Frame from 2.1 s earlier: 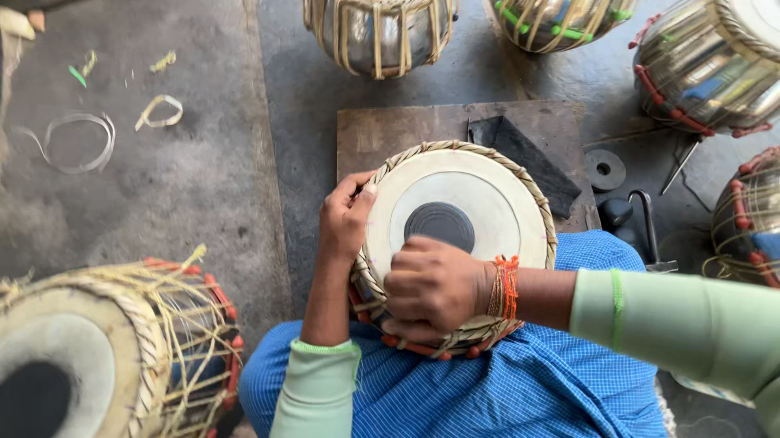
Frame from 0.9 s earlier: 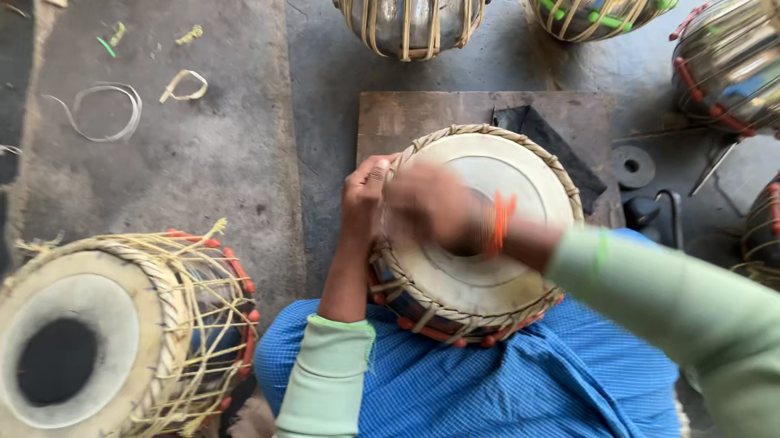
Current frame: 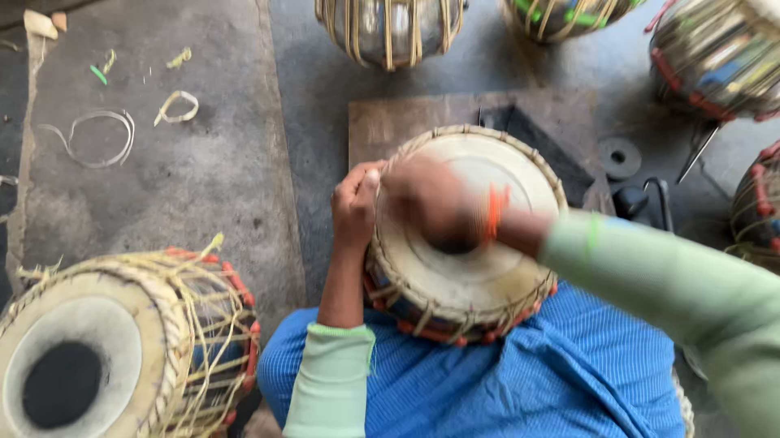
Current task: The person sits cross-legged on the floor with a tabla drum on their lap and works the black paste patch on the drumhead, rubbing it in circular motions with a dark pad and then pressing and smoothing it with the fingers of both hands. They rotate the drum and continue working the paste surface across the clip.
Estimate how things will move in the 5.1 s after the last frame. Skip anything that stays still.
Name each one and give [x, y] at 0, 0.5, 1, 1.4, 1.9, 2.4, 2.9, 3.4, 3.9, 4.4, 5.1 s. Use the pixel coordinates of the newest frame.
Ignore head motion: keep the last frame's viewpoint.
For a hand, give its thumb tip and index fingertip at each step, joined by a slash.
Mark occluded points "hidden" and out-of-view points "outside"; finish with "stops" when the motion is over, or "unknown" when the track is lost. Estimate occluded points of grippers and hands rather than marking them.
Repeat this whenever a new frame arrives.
tabla drum with cream head and black patch: [463, 229] [468, 229] [464, 229] [464, 229] [463, 231] [459, 231] [453, 231] stops
black cloth paste wrapper: [541, 146] [541, 146] [541, 146] [541, 146] [541, 146] [541, 146] [541, 146] [541, 146] [541, 146] [541, 146] [524, 149]
left hand: [372, 170]/[382, 163] [372, 173]/[383, 164] [374, 173]/[382, 161] [373, 174]/[380, 163] [373, 174]/[381, 163] [364, 174]/[374, 165] [359, 171]/[372, 168] [364, 163]/[375, 156] [372, 210]/[351, 177] [474, 355]/[423, 278] [468, 326]/[436, 261]
right hand: [392, 209]/[387, 195] [408, 246]/[409, 241] [401, 156]/[423, 159] [417, 181]/[429, 181] [430, 263]/[454, 255] [417, 222]/[423, 213] [369, 206]/[377, 193] [409, 266]/[410, 255] [540, 162]/[551, 162] [501, 216]/[506, 205] [514, 193]/[522, 172]

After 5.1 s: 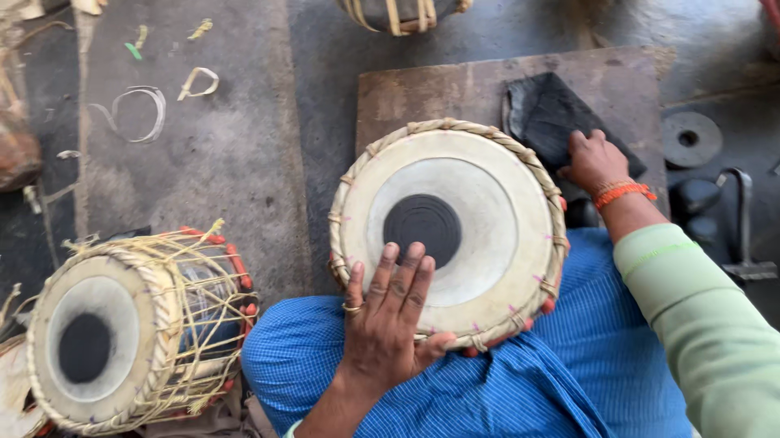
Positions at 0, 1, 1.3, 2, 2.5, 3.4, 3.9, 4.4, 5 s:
tabla drum with cream head and black patch: [448, 234] [433, 242] [433, 244] [436, 243] [435, 245] [444, 232] stops
black cloth paste wrapper: [563, 124] [595, 114] stops
left hand: [452, 337]/[426, 262] [425, 342]/[409, 288] [424, 340]/[409, 288] [431, 340]/[420, 289] [431, 341]/[420, 293] [439, 319]/[428, 266] [441, 327]/[428, 276] [442, 328]/[429, 278] [475, 345]/[419, 256]
right hand: [556, 170]/[569, 145] [591, 180]/[593, 132] [580, 187]/[586, 137] [582, 186]/[591, 153] [579, 187]/[590, 152] [610, 147]/[605, 142] [573, 181]/[587, 137] [581, 169]/[590, 159] [680, 136]/[637, 135]

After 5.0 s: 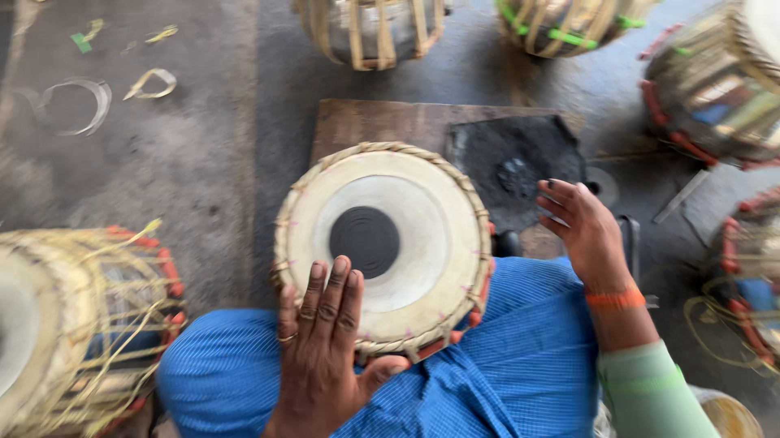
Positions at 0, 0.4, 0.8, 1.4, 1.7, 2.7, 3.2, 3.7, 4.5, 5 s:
tabla drum with cream head and black patch: [383, 249] [384, 240] [393, 250] [412, 252] [412, 251] [410, 254] [395, 234] [406, 234] [386, 245] [391, 248]
left hand: [403, 358]/[358, 271] [454, 357]/[413, 271] [361, 170]/[361, 133] [379, 179]/[377, 145] [378, 177]/[373, 144] [373, 174]/[369, 162] [362, 186]/[335, 129] [378, 191]/[362, 136] [366, 173]/[341, 113] [378, 202]/[365, 142]
right hand: [584, 188]/[553, 184] [472, 199]/[488, 147] [457, 204]/[461, 142] [397, 304]/[388, 253] [404, 313]/[390, 249] [375, 327]/[381, 258] [448, 267]/[450, 210] [426, 299]/[419, 243] [444, 258]/[448, 202] [416, 283]/[410, 230]

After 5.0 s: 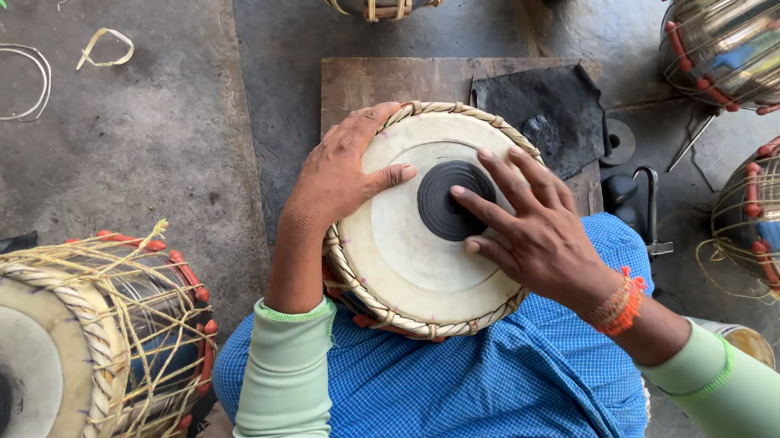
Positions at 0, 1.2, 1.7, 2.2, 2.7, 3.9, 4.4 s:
left hand: [417, 172]/[395, 103] [380, 136]/[345, 104] [411, 160]/[394, 100] [414, 152]/[386, 97] [410, 162]/[396, 105] [413, 166]/[399, 106] [416, 162]/[398, 102]
right hand: [470, 256]/[458, 201] [486, 229]/[493, 171] [443, 262]/[432, 199] [452, 271]/[444, 211] [445, 282]/[424, 222] [444, 281]/[429, 215] [445, 290]/[427, 226]

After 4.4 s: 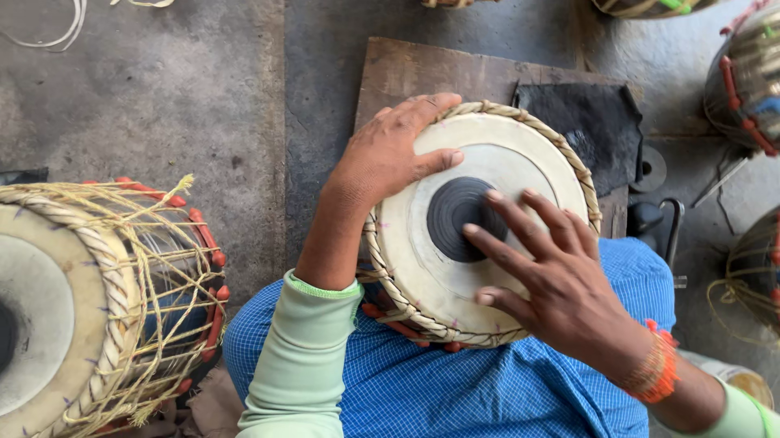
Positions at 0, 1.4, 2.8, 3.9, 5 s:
tabla drum with cream head and black patch: [479, 225] [480, 215] [488, 180] [486, 195] [492, 214]
left hand: [461, 159]/[452, 94] [471, 176]/[462, 84] [476, 137]/[462, 61] [429, 173]/[405, 94] [479, 175]/[473, 82]
right hand: [475, 294]/[467, 226] [492, 284]/[486, 223] unknown

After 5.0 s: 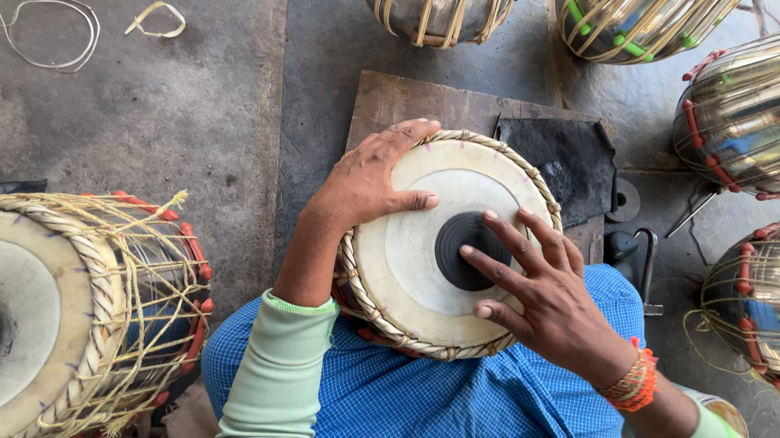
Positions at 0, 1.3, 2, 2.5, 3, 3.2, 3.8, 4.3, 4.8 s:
left hand: [437, 208]/[432, 123] [439, 214]/[432, 123] [438, 216]/[430, 125] [425, 191]/[406, 112] [439, 197]/[432, 121] [438, 198]/[431, 122] [415, 194]/[398, 129] [431, 186]/[426, 124] [434, 189]/[426, 123]
right hand: [475, 314]/[465, 253] [487, 319]/[473, 263] [476, 301]/[479, 246] [508, 259]/[525, 206] [477, 282]/[473, 229] [471, 277]/[470, 225] [485, 276]/[497, 221] [464, 278]/[456, 223] [464, 262]/[461, 208]

